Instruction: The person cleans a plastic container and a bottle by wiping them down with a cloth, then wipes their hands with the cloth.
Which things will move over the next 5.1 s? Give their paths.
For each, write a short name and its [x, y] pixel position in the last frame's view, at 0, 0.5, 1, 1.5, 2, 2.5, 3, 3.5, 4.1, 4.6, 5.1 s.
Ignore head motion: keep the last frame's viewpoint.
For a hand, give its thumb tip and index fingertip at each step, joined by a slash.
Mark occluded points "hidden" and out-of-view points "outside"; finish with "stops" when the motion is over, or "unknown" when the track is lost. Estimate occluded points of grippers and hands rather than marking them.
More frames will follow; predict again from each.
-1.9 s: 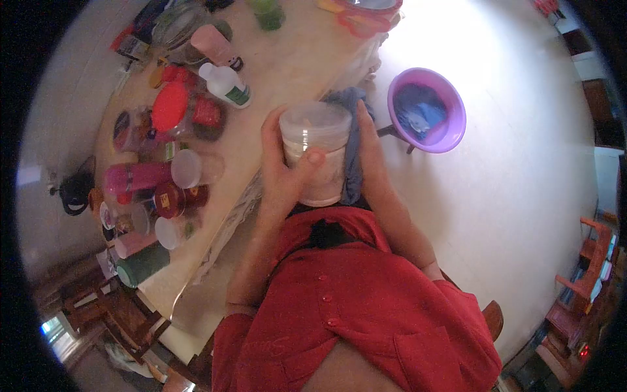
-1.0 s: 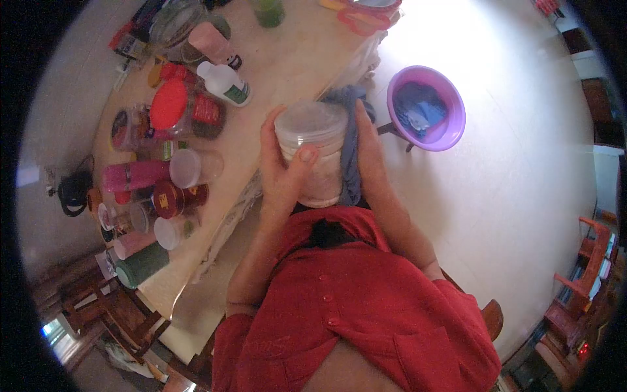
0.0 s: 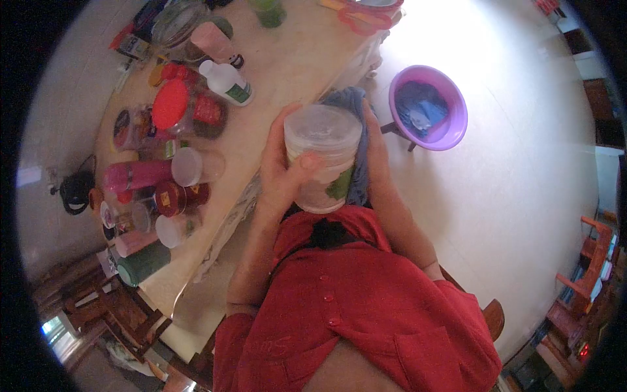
clear plastic jar with lid: [322, 157] [316, 143] [324, 159] [321, 144] [329, 149] [311, 143] [316, 138] [325, 178] [314, 146] [297, 127] [312, 124]
blue cloth: [358, 127] [353, 133] [359, 132] [360, 133] [365, 144] [348, 135] [361, 124] [320, 141] [347, 116] [344, 111] [350, 150]
left hand: [322, 156]/[296, 107] [334, 149]/[292, 111] [311, 138]/[303, 119] [346, 155]/[301, 112] [330, 149]/[290, 111] [319, 145]/[287, 118] [336, 157]/[298, 107] [353, 194]/[332, 151] [319, 146]/[292, 114] [270, 116]/[273, 110] [326, 155]/[280, 95]
right hand: [368, 98]/[338, 97] [367, 103]/[337, 104] [361, 102]/[339, 103] [370, 99]/[342, 98] [371, 102]/[341, 103] [353, 108]/[338, 109] [367, 115]/[355, 98] [311, 140]/[307, 120] [349, 84]/[315, 89] [357, 104]/[333, 99] [346, 111]/[324, 105]

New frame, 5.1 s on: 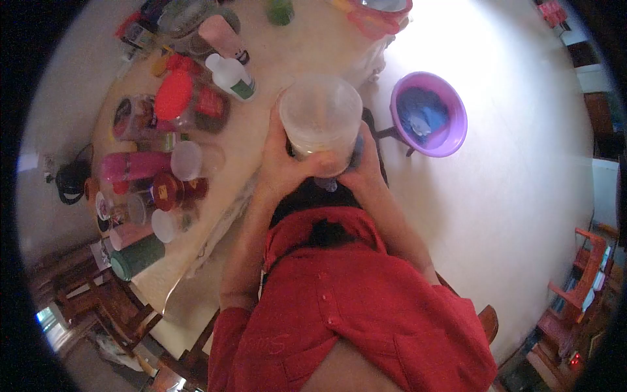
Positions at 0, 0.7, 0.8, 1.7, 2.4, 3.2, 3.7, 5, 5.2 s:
clear plastic jar with lid: [320, 123] [327, 75] [311, 50] [299, 14] stops
blue cloth: [355, 152] [371, 77] [350, 96] [329, 90] [306, 97] [341, 68] [354, 97] [398, 110] [385, 104]
white bottle with green label: [231, 77] [231, 77] [231, 77] [231, 77] [231, 77] [300, 114] [335, 155] [347, 143] [340, 141]
left hand: [333, 155]/[289, 92] [347, 85]/[284, 50] [332, 50]/[275, 33] [318, 38]/[287, 24] [253, 77]/[220, 83] [323, 139]/[300, 101] [358, 174]/[327, 126] [358, 170]/[324, 124] [362, 174]/[327, 123]
right hand: [354, 113]/[331, 105] [370, 70]/[350, 67] [358, 71]/[341, 70] [346, 72]/[326, 70] [331, 70]/[302, 69] [334, 79]/[346, 46] [335, 103]/[347, 80] [371, 123]/[389, 90] [364, 115]/[381, 87]

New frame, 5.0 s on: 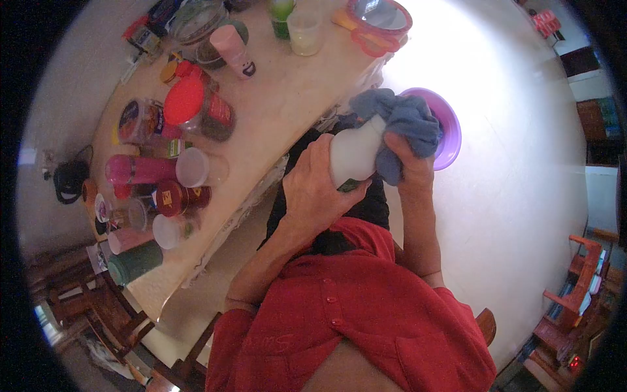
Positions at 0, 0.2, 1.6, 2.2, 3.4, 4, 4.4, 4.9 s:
blue cloth: [402, 125] [390, 120] [372, 118] [374, 117] [395, 110] [358, 133] [332, 133] [352, 113]
white bottle with green label: [355, 155] [349, 153] [337, 174] [348, 150] [357, 162] [340, 137] [347, 88] [331, 133]
left hand: [363, 181]/[334, 137] [367, 184]/[336, 136] [303, 137]/[361, 157] [375, 167]/[332, 133] [349, 192]/[359, 145] [317, 135]/[323, 118] [321, 141]/[326, 121] [307, 131]/[313, 111]
right hand: [377, 137]/[393, 108] [372, 129]/[386, 104] [373, 125]/[351, 100] [354, 119]/[370, 97] [380, 113]/[386, 89] [339, 144]/[365, 108] [313, 161]/[325, 122] [341, 110]/[361, 79]

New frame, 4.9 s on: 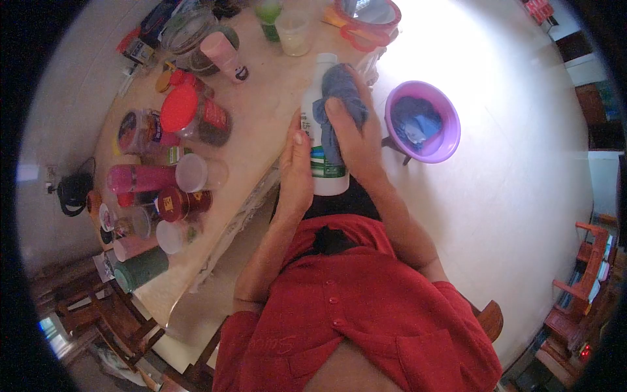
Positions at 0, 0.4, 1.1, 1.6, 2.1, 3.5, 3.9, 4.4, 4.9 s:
blue cloth: [339, 108] [319, 141] [336, 110] [329, 132] [316, 129] [328, 117] [321, 129] [312, 139] [344, 127]
white bottle with green label: [321, 129] [305, 109] [316, 128] [306, 120] [302, 117] [312, 137] [299, 128] [297, 113] [316, 144]
left hand: [296, 129]/[302, 110] [278, 123]/[288, 100] [298, 135]/[291, 114] [289, 131]/[286, 110] [300, 139]/[294, 112] [292, 139]/[300, 122] [267, 129]/[293, 122] [270, 129]/[296, 124] [279, 133]/[315, 129]
right hand: [327, 105]/[347, 74] [309, 167]/[338, 116] [328, 91]/[330, 80] [319, 145]/[331, 104] [297, 138]/[336, 85] [318, 102]/[338, 73] [323, 115]/[313, 106] [298, 153]/[335, 101] [337, 126]/[339, 92]

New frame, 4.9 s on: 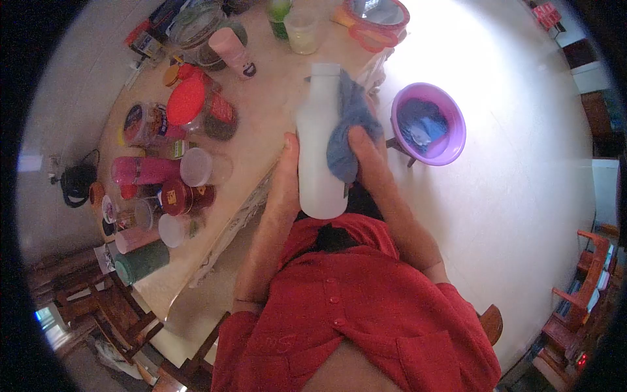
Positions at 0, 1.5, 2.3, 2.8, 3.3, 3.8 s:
blue cloth: [351, 125] [327, 120] [312, 141] [326, 123] [318, 158] [321, 117]
white bottle with green label: [322, 142] [315, 146] [300, 108] [311, 143] [301, 130] [309, 146]
left hand: [286, 130]/[322, 127] [278, 126]/[312, 122] [270, 123]/[307, 117] [270, 123]/[308, 116] [270, 124]/[291, 114] [285, 126]/[298, 115]
right hand: [344, 124]/[347, 90] [322, 109]/[323, 86] [301, 160]/[331, 104] [319, 117]/[322, 91] [310, 172]/[335, 119] [313, 118]/[335, 71]

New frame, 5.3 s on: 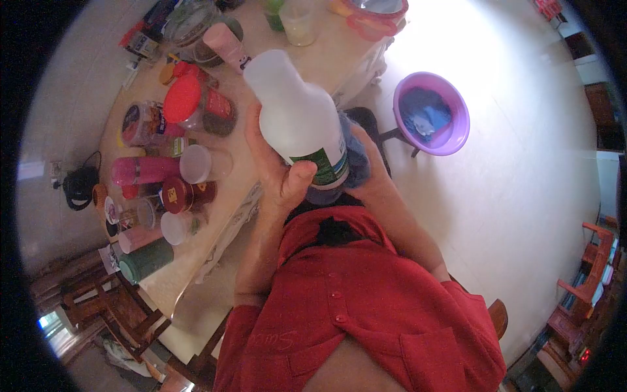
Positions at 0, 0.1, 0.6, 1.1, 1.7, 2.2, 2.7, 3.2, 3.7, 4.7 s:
blue cloth: [353, 157] [356, 152] [333, 140] [326, 118] [342, 139] [344, 111] [345, 138] [347, 168] [343, 140] [321, 144]
white bottle with green label: [301, 122] [296, 120] [275, 126] [267, 134] [265, 126] [276, 130] [265, 123] [311, 129] [290, 107] [291, 110]
left hand: [306, 163]/[257, 102] [312, 164]/[255, 98] [312, 151]/[271, 124] [271, 131]/[250, 123] [251, 122]/[255, 113] [249, 135]/[270, 113] [242, 122]/[251, 111] [336, 184]/[300, 94] [273, 120]/[251, 93] [270, 118]/[272, 99]
right hand: [327, 139]/[325, 119] [332, 145]/[334, 114] [321, 156]/[325, 112] [340, 102]/[306, 104] [362, 132]/[336, 111] [326, 126]/[341, 102] [334, 147]/[346, 117] [341, 126]/[319, 122] [332, 149]/[338, 108] [306, 166]/[332, 105]

